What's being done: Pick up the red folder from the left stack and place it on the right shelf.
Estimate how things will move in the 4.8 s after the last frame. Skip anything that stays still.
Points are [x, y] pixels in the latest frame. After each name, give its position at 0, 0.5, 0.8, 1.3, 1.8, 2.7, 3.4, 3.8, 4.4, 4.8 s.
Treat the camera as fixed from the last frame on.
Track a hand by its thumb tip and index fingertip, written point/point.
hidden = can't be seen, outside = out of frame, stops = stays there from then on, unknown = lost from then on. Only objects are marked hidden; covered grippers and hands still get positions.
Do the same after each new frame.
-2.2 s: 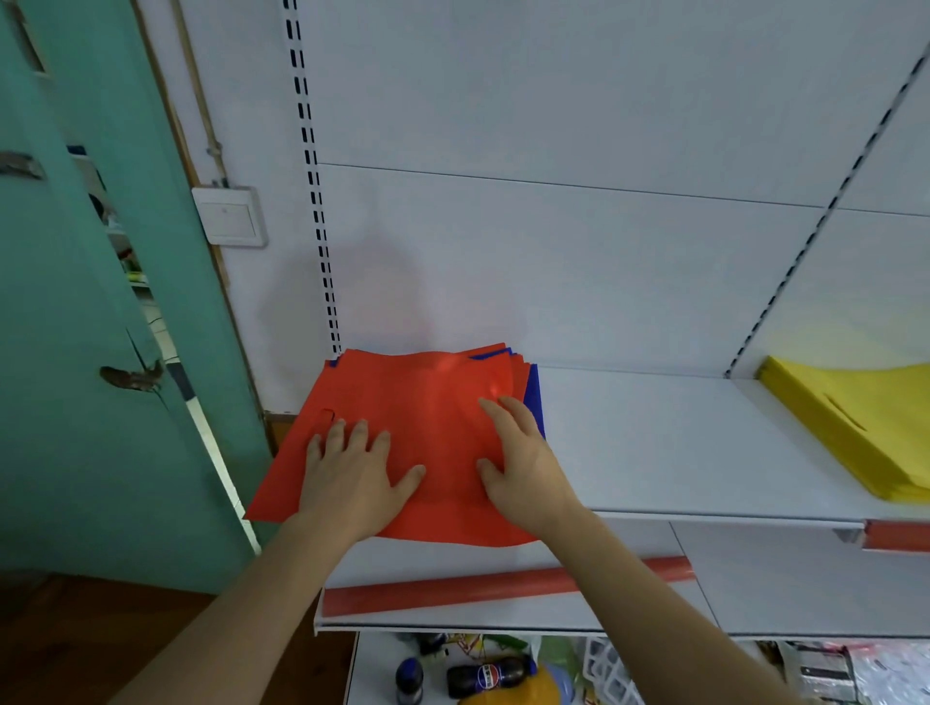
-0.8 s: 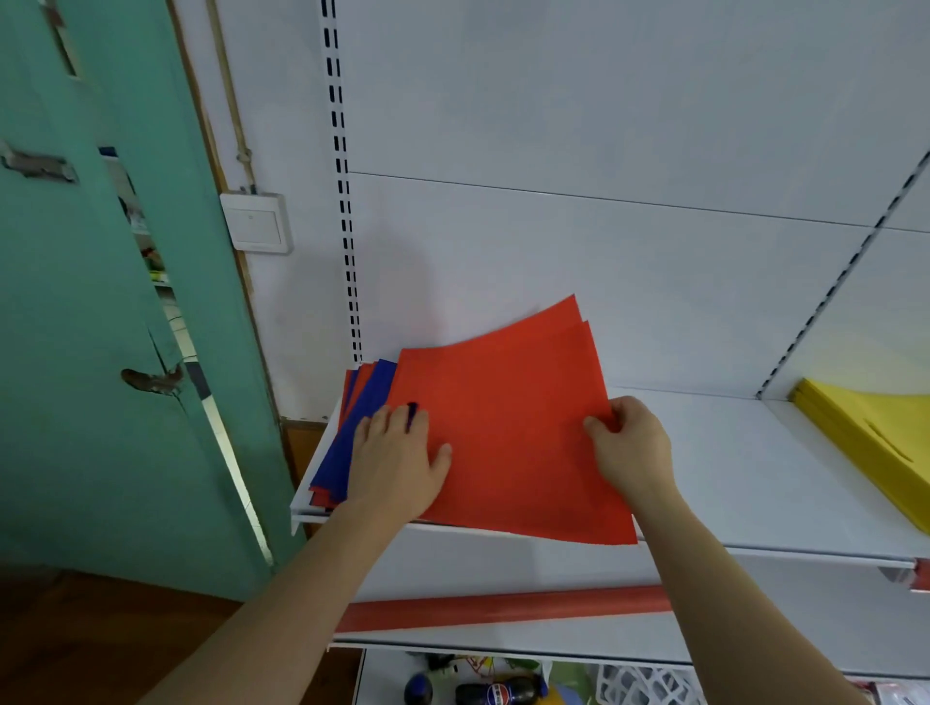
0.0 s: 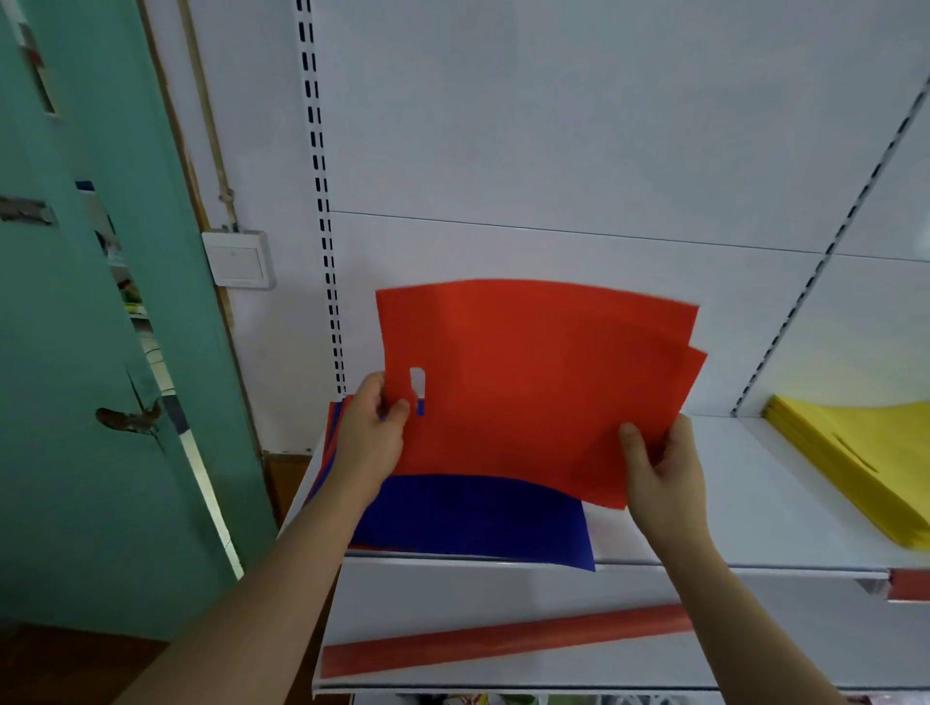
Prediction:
red non-woven bags with handle slot: [530, 385] [604, 417] [785, 472] outside outside outside outside outside outside outside
left hand: [404, 396]/[410, 377] [474, 397]/[481, 388] [625, 431]/[629, 413] outside outside outside outside outside outside outside
right hand: [631, 428]/[641, 426] [727, 486]/[764, 442] outside outside outside outside outside outside outside outside

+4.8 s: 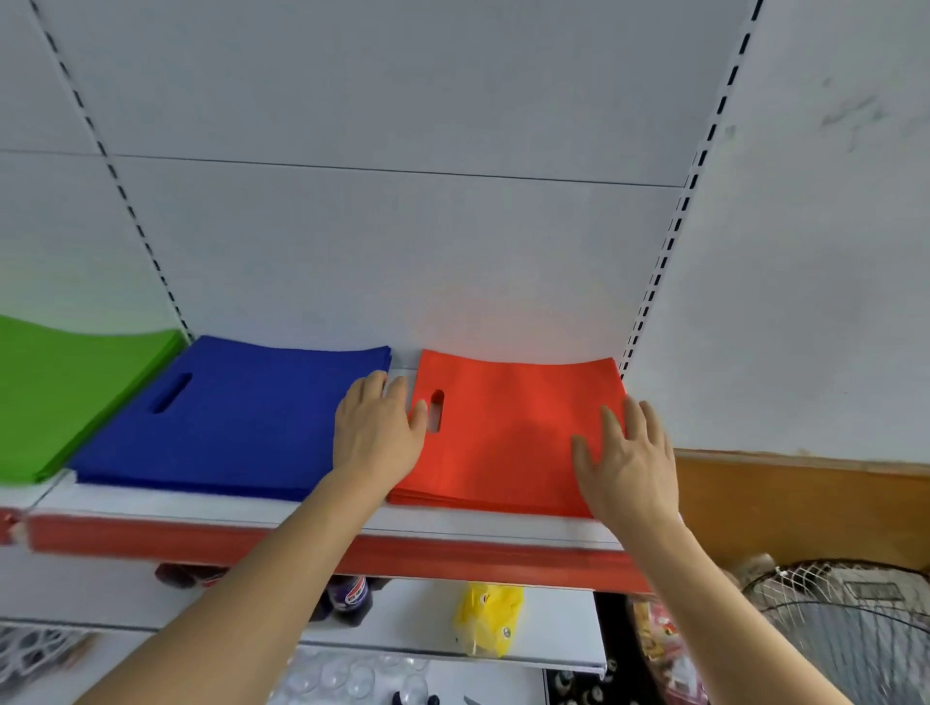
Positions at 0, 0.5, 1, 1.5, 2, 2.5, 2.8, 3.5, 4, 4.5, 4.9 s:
left hand: [418, 403]/[398, 387] [233, 437]/[197, 392] outside outside outside outside outside outside outside outside outside
right hand: [578, 442]/[608, 414] [344, 456]/[390, 404] outside/[14, 458] outside outside outside outside outside outside outside outside

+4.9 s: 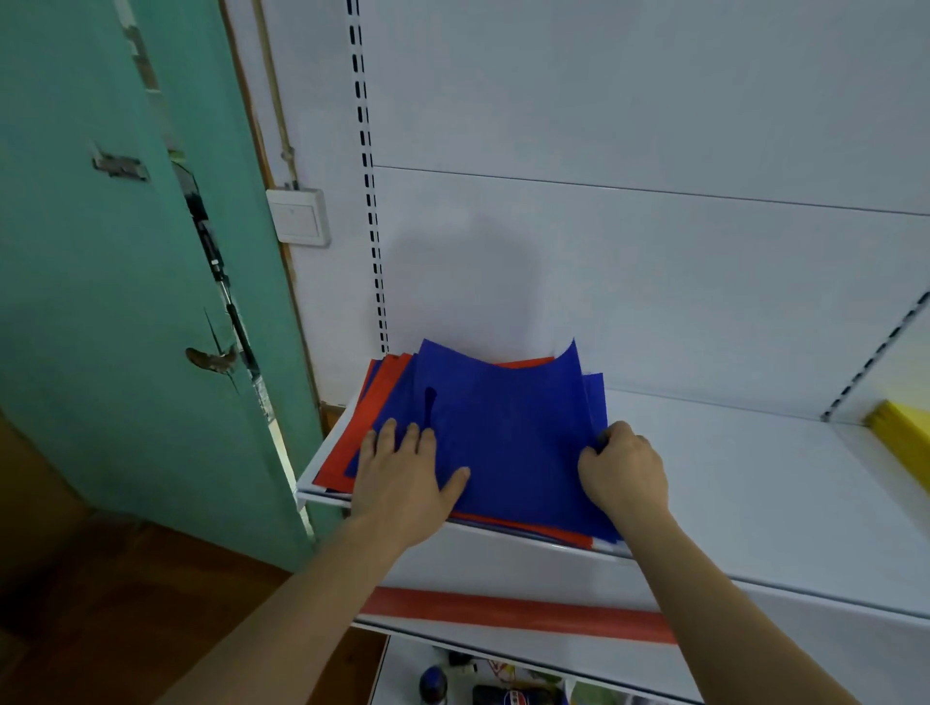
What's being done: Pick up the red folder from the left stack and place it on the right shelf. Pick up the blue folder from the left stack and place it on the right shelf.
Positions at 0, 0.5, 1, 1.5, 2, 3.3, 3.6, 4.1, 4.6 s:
blue non-woven bags with handle slot: [501, 439] [544, 427] [570, 401] [587, 358] [657, 409] outside outside outside outside
left hand: [465, 469]/[426, 431] [454, 457]/[423, 421] [460, 390]/[461, 373] [449, 363]/[465, 362] [511, 381]/[516, 372] outside outside outside outside
right hand: [597, 457]/[601, 453] [664, 457]/[660, 429] [682, 435]/[683, 419] [673, 453]/[675, 441] [797, 521]/[794, 489] unknown

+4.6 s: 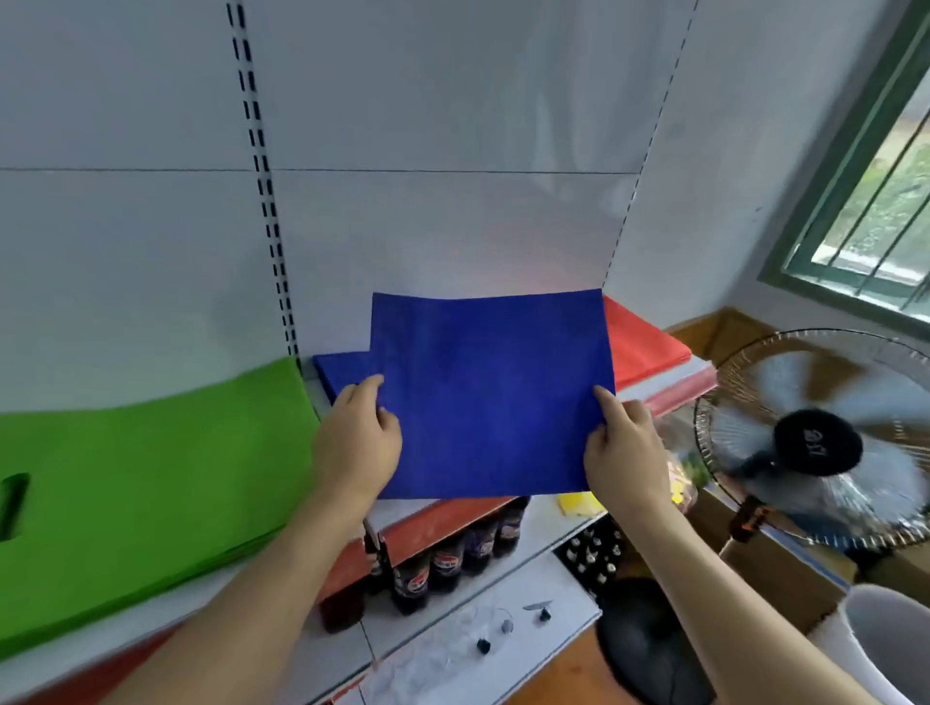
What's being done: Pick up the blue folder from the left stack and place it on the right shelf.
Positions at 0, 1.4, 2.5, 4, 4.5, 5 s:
blue non-woven bags with handle slot: [491, 395] [420, 391] stops
left hand: [381, 410]/[376, 379] [371, 409]/[341, 406] outside unknown
right hand: [604, 435]/[601, 392] [499, 390]/[507, 360] outside unknown

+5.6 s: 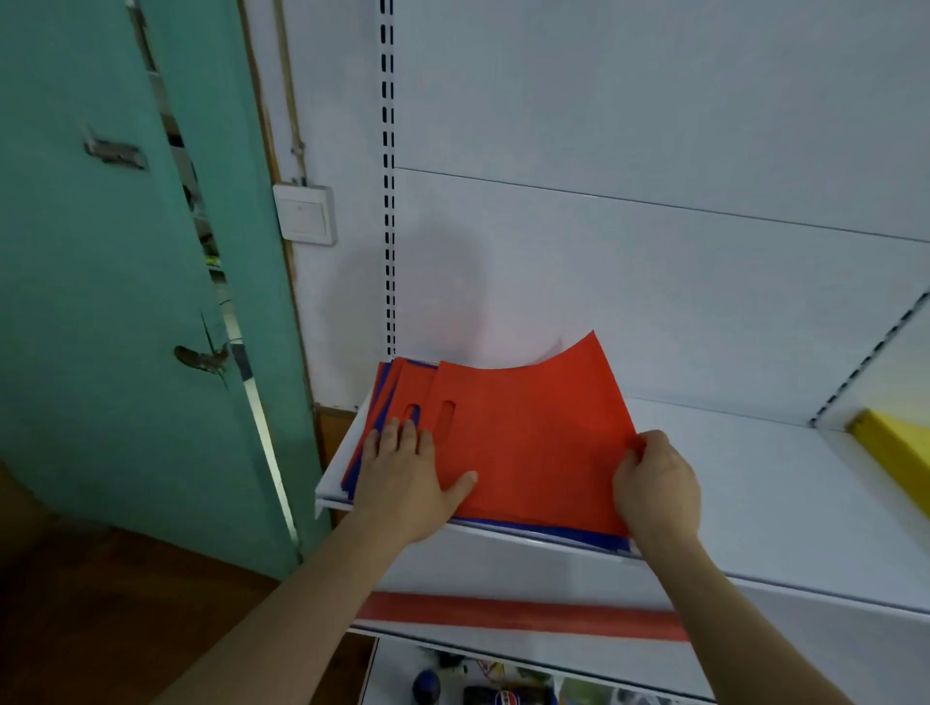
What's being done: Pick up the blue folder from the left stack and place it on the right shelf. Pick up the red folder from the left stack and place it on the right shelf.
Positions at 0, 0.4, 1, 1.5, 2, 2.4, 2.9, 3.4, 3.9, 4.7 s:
red non-woven bags with handle slot: [526, 443] [531, 446] [567, 406] [611, 372] [647, 397] [883, 566] outside outside outside outside
left hand: [475, 472]/[425, 425] [482, 479]/[451, 427] [460, 410]/[424, 385] [473, 377]/[486, 364] [508, 378]/[496, 347] [668, 472]/[684, 447] outside outside outside outside
right hand: [640, 461]/[639, 454] [630, 473]/[633, 457] [654, 440]/[659, 422] [684, 461]/[680, 442] [761, 494]/[813, 443] outside outside unknown

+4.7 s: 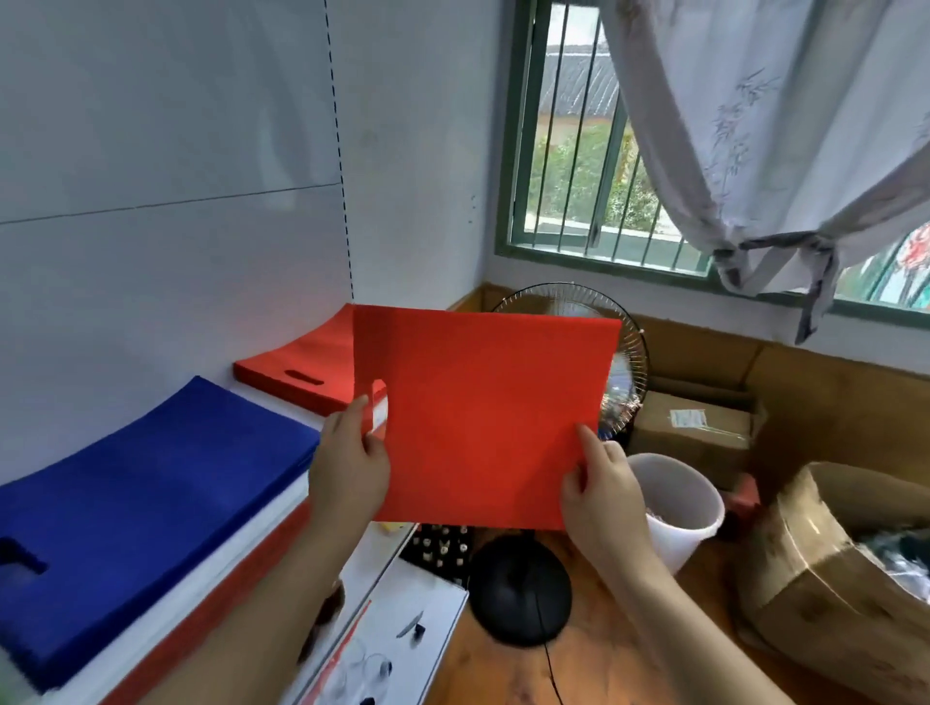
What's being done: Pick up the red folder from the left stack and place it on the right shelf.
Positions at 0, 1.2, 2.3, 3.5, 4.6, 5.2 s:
red non-woven bags with handle slot: [482, 419] [375, 333] [393, 332] hidden hidden hidden
left hand: [370, 435]/[364, 397] [304, 390]/[298, 400] [188, 551]/[63, 590] unknown
right hand: [576, 475]/[580, 430] [406, 335]/[398, 329] [277, 461]/[241, 423] unknown

